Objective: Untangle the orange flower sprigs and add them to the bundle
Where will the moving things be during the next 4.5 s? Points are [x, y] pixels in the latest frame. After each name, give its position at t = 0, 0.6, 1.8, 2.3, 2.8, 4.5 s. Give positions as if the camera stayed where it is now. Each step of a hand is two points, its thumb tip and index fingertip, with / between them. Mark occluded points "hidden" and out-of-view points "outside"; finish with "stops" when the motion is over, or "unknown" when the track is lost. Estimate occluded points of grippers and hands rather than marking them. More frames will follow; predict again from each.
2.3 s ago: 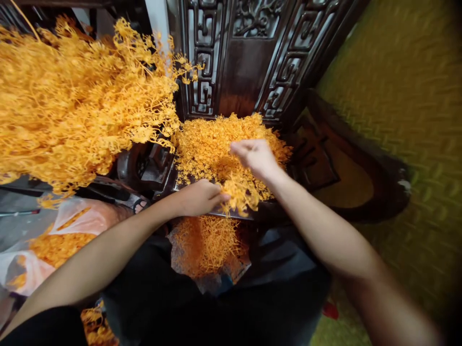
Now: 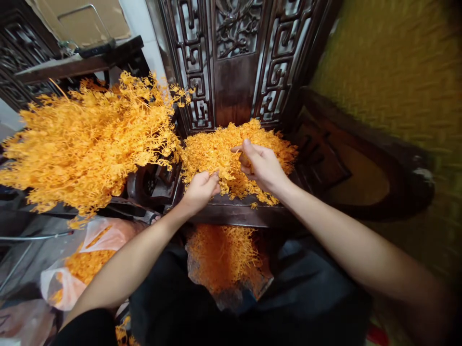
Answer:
orange flower sprig: [230, 173] [228, 178] [218, 177] [227, 181] [224, 174] [219, 185]
left hand: [223, 172]/[214, 193] [220, 173]/[213, 187] [214, 173]/[205, 195] [226, 182]/[217, 201] [221, 165]/[216, 184] [232, 193]/[219, 200]
right hand: [239, 142]/[235, 154] [215, 190]/[220, 157] [217, 172]/[220, 164] [259, 134]/[265, 141] [227, 157]/[225, 162] [219, 188]/[227, 183]

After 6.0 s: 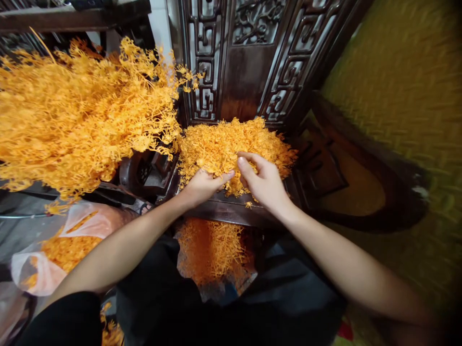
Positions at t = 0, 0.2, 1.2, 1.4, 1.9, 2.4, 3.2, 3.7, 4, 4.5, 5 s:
orange flower sprig: [224, 167] [227, 172] [216, 173] [215, 172] [215, 176] [216, 175] [213, 174] [213, 171] [194, 164] [212, 172] [210, 171]
left hand: [235, 174]/[227, 181] [243, 181]/[235, 191] [232, 182]/[220, 198] [230, 181]/[223, 196] [233, 189]/[224, 199] [237, 190]/[227, 195] [229, 185]/[226, 193] [228, 183]/[220, 194] [210, 174]/[204, 186] [220, 175]/[219, 189] [227, 179]/[221, 192]
right hand: [235, 162]/[233, 159] [239, 148]/[241, 156] [260, 140]/[271, 147] [249, 155]/[246, 153] [267, 140]/[268, 147] [224, 188]/[223, 175] [223, 174]/[220, 166] [229, 172]/[237, 173] [260, 150]/[267, 154] [235, 172]/[241, 170] [253, 147]/[255, 151]

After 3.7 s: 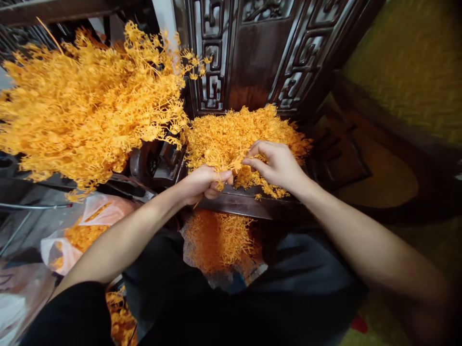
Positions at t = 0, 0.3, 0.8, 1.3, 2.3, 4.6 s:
orange flower sprig: [222, 161] [203, 154] [222, 162] [220, 160] [221, 168] [232, 157]
left hand: [238, 173]/[230, 184] [220, 164]/[214, 176] [231, 165]/[229, 179] [238, 168]/[231, 182] [239, 176]/[234, 188] [248, 160]/[244, 154]
right hand: [239, 162]/[248, 163] [273, 138]/[281, 142] [247, 160]/[252, 160] [265, 135]/[267, 139] [263, 138]/[268, 129] [237, 161]/[237, 154]

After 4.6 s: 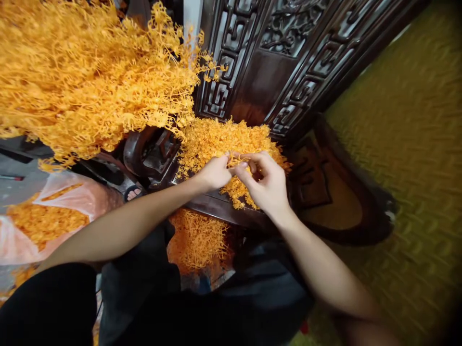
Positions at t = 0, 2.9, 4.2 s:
orange flower sprig: [232, 161] [219, 175] [216, 172]
left hand: [246, 167]/[242, 160] [218, 179]/[215, 178] [225, 194]/[240, 160]

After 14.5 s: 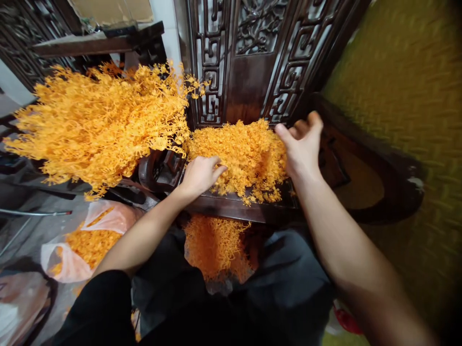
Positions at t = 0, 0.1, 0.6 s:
orange flower sprig: [235, 174] [239, 182] [245, 217]
left hand: [226, 166]/[220, 170] [229, 176]/[222, 177] [226, 193]/[229, 183]

